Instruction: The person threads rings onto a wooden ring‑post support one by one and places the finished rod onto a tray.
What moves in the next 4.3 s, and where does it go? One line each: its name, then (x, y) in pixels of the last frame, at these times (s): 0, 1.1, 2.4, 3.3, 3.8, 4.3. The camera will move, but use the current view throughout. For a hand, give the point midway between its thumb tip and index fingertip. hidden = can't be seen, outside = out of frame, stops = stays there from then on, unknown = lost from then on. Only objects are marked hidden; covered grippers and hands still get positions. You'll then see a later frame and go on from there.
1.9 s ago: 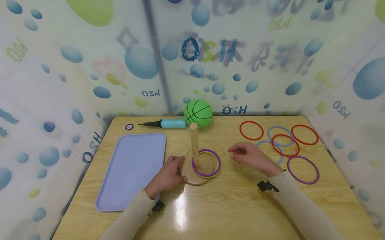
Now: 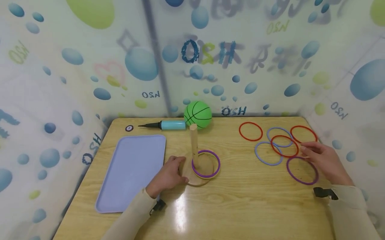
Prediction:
purple plastic ring: (302, 171) (301, 174) (283, 161) (264, 147) (249, 135) (221, 128)
right hand: (297, 148) (301, 162) (290, 152) (275, 139) (262, 129) (235, 120)

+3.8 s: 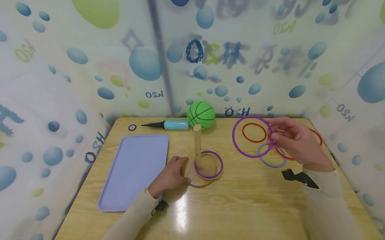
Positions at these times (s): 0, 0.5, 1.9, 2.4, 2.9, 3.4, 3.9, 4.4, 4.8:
purple plastic ring: (253, 137) (225, 129) (209, 150) (209, 158) (210, 162) stops
right hand: (266, 131) (239, 121) (218, 143) (217, 151) (216, 155) (216, 156) (218, 156) (228, 152) (248, 145)

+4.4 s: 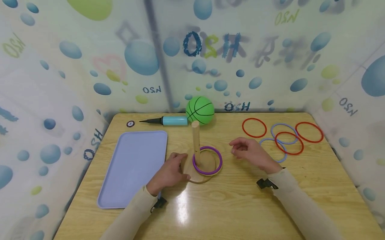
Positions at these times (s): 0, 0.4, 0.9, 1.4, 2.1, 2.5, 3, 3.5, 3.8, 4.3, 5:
red plastic ring: (289, 143) (289, 143) (289, 143) (289, 143) (290, 143) (289, 143) (286, 148) (282, 147) (280, 144) (277, 137) (262, 129)
right hand: (228, 148) (248, 142) (273, 135) (293, 133) (296, 139) (294, 142) (294, 144) (291, 143) (290, 140) (286, 134) (274, 125)

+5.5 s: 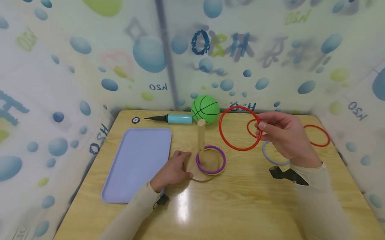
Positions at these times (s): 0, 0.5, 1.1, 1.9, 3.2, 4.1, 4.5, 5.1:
red plastic ring: (240, 129) (213, 127) (210, 139) (212, 152) (212, 158) stops
right hand: (256, 122) (228, 120) (221, 132) (221, 146) (222, 151) (240, 132) (250, 123) (261, 118)

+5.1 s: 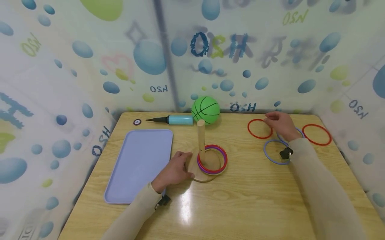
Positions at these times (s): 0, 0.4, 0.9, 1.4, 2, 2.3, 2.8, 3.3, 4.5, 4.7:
red plastic ring: (260, 129) (260, 128) (259, 130) (257, 129) (251, 128) (246, 126) (243, 126) (235, 123) (207, 144) (208, 147)
right hand: (262, 118) (263, 119) (261, 121) (259, 120) (257, 121) (254, 120) (250, 119) (246, 116) (215, 137) (216, 140)

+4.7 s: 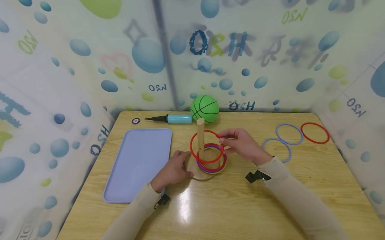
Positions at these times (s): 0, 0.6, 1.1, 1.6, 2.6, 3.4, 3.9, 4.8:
red plastic ring: (207, 146) (211, 152) (213, 155) stops
right hand: (216, 139) (219, 144) (220, 146) (220, 148) (229, 143) (256, 134) (276, 129) (311, 126)

